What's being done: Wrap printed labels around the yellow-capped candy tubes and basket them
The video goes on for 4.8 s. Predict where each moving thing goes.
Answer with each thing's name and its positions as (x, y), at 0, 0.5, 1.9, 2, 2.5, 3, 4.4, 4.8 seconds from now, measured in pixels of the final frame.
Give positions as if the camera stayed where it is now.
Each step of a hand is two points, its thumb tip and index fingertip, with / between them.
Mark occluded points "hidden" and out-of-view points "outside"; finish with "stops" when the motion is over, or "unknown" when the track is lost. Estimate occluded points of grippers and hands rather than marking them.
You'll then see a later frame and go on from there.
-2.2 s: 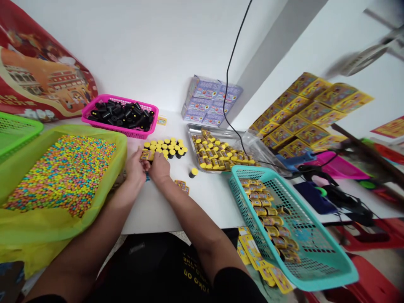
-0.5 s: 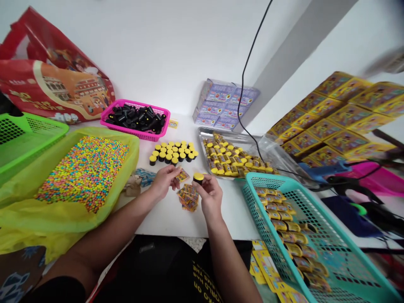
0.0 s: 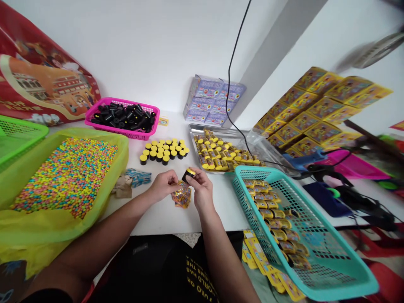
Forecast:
yellow-capped black candy tube: (189, 176) (183, 183) (182, 195) (182, 196) (183, 196) (193, 182) (181, 187) (179, 189)
left hand: (184, 187)/(176, 183) (179, 184)/(173, 183) (183, 179)/(177, 181) (183, 180)/(177, 181) (182, 179)/(176, 182) (181, 179)/(176, 181) (183, 180)/(179, 181) (184, 181)/(180, 183)
right hand: (187, 177)/(190, 170) (182, 184)/(186, 180) (182, 198)/(180, 192) (181, 198)/(181, 192) (180, 197)/(185, 191) (195, 184)/(199, 180) (180, 187)/(180, 181) (185, 186)/(185, 184)

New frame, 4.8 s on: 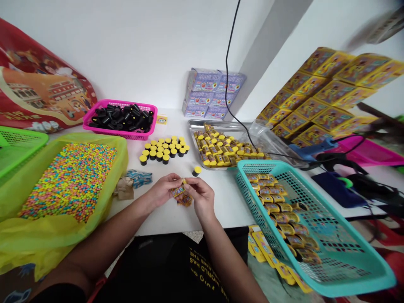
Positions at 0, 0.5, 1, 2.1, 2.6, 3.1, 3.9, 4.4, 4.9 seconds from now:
printed yellow label: (177, 190) (180, 185) (175, 179) (178, 176) stops
yellow-capped black candy tube: (180, 188) (184, 184) (177, 183) (178, 181) stops
left hand: (183, 181)/(180, 182) (181, 175)/(180, 181) stops
right hand: (185, 185)/(185, 182) (181, 187)/(185, 181) (178, 187)/(179, 176) (182, 186)/(180, 178) (182, 185)/(179, 177) (182, 185)/(181, 175) (182, 185)/(179, 179) stops

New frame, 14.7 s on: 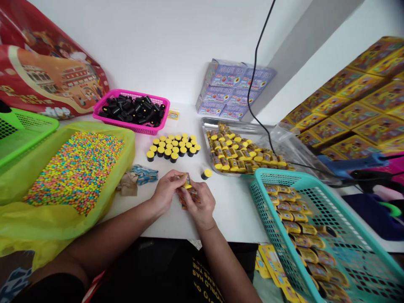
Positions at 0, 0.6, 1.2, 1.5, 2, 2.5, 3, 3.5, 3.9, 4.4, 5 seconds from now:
printed yellow label: (186, 180) (183, 180) (186, 184) (187, 188) (186, 188) (189, 192) (187, 182) stops
yellow-capped black candy tube: (187, 183) (185, 183) (186, 189) (187, 191) (185, 193) (185, 197) (186, 187) stops
left hand: (188, 177)/(185, 178) (183, 171)/(179, 180) (189, 179)/(183, 183) (192, 183)/(186, 186) (192, 181)/(186, 186) (195, 192)/(188, 188) (189, 177)/(185, 180) (190, 178)/(188, 182) stops
right hand: (185, 190)/(189, 181) (186, 191)/(187, 180) (184, 195)/(191, 180) (183, 198)/(190, 183) (181, 198)/(192, 186) (180, 199)/(194, 199) (185, 192)/(189, 182) (188, 192)/(191, 182) stops

